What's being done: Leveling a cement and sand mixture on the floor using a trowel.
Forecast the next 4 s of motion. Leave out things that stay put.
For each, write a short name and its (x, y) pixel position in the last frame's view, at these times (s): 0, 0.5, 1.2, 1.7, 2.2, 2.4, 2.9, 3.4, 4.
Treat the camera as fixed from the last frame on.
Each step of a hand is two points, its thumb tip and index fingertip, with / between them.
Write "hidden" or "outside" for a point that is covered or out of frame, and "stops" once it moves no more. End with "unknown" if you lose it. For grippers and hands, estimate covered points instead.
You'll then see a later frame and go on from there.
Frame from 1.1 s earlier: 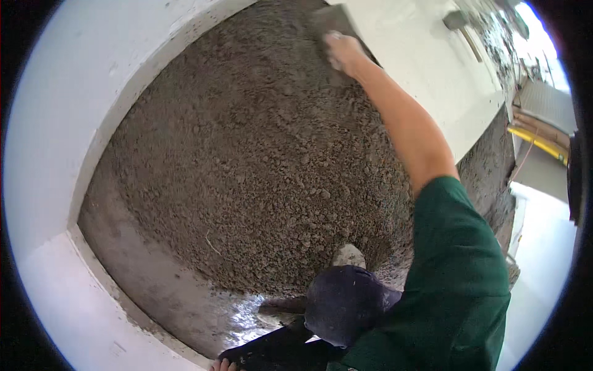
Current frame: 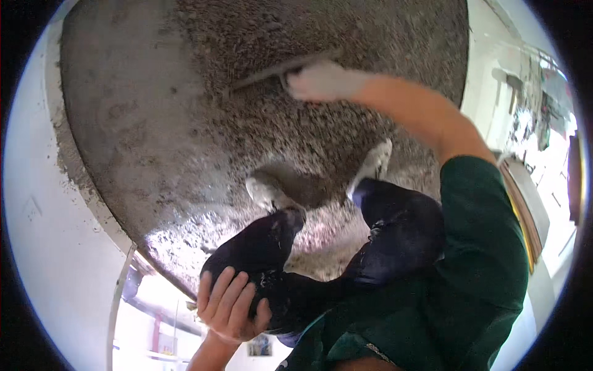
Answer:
rectangular hand trowel: (285, 70) (318, 103) (438, 144) (307, 135) (267, 140) (281, 174) (309, 31) (258, 133) (417, 189)
left hand: (260, 301)/(249, 288) (304, 338)/(300, 324) (322, 333)/(319, 320) (295, 339)/(292, 327) (286, 341)/(281, 329) (294, 336)/(288, 324) (301, 340)/(293, 330) (292, 338)/(287, 327) (310, 323)/(307, 311)
right hand: (294, 93)/(301, 83) (305, 123)/(307, 122) (425, 145)/(427, 147) (280, 162)/(287, 159) (255, 175)/(265, 162) (289, 193)/(289, 182) (294, 63)/(299, 60) (256, 158)/(257, 155) (408, 178)/(407, 179)

